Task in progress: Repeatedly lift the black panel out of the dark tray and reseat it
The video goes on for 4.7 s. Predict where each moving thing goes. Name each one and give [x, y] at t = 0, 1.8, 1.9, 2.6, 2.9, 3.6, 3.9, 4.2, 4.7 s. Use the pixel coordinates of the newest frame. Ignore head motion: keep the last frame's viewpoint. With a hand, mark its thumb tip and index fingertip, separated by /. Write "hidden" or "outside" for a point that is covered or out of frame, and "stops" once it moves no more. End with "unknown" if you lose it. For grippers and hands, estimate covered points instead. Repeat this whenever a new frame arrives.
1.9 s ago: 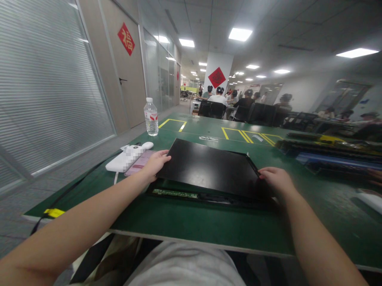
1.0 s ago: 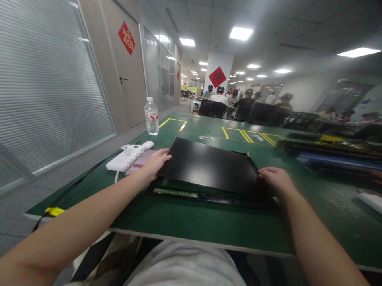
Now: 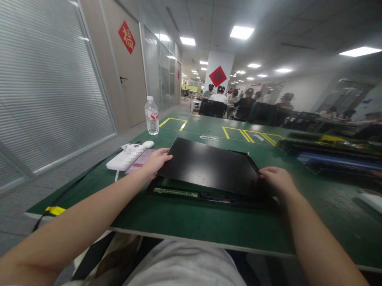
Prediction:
left hand: [175, 158]/[174, 150] [173, 167]/[172, 163] unknown

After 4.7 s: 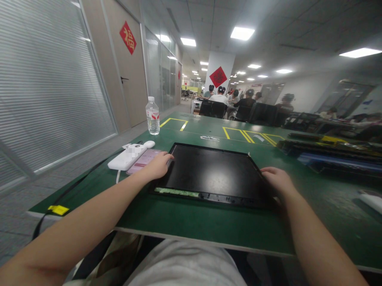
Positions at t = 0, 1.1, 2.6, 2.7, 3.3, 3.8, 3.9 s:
flat black panel: [212, 170] [214, 162] [213, 167] [213, 165] [211, 169] stops
dark tray frame with green circuit strip: [212, 172] [214, 165] [213, 169] [212, 169] [211, 173] stops
left hand: [164, 165]/[174, 160] [173, 157]/[173, 149] [177, 159]/[175, 149] [177, 159]/[175, 149] [178, 161]/[177, 154] [179, 158]/[178, 152] [179, 158]/[178, 151]

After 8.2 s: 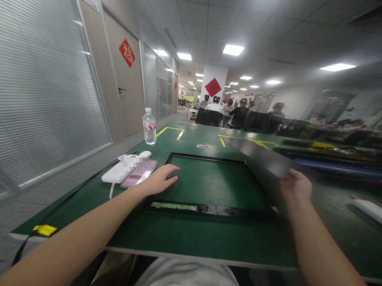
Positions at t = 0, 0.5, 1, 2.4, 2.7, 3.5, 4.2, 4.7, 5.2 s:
flat black panel: [263, 162] [232, 162] [216, 162] [207, 167] [207, 168] [208, 169] stops
left hand: [178, 178]/[181, 171] [165, 154]/[177, 157] [163, 157]/[168, 148] [165, 165]/[168, 151] [166, 165]/[167, 152] [169, 164]/[167, 154] [171, 167]/[168, 156] stops
right hand: [288, 171]/[292, 168] [284, 169]/[282, 164] unknown

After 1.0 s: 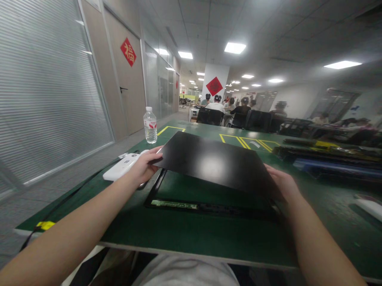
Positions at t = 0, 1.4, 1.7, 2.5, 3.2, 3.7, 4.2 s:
flat black panel: [216, 160] [208, 166] [208, 167] [208, 168] stops
left hand: [164, 156]/[169, 147] [165, 163]/[168, 150] [166, 163]/[168, 151] [170, 163]/[168, 153] [172, 166]/[169, 155] stops

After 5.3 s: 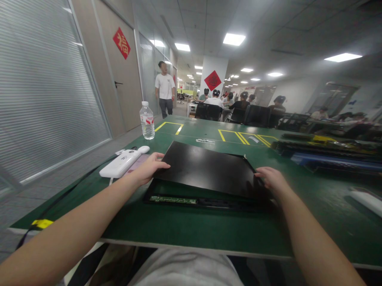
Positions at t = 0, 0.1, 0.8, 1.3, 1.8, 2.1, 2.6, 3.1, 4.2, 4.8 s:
right hand: [257, 170]/[256, 171] [257, 170]/[256, 172] [256, 174]/[253, 173] [255, 175]/[253, 173] [255, 176]/[253, 173] [256, 175]/[254, 173] [258, 180]/[253, 177] stops

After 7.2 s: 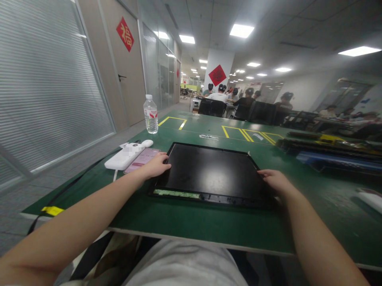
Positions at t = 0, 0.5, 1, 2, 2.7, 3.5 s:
left hand: [171, 165]/[171, 161] [164, 163]/[172, 163] [164, 163]/[172, 161] [174, 184]/[181, 168] [170, 189]/[182, 169] [171, 187]/[185, 171]

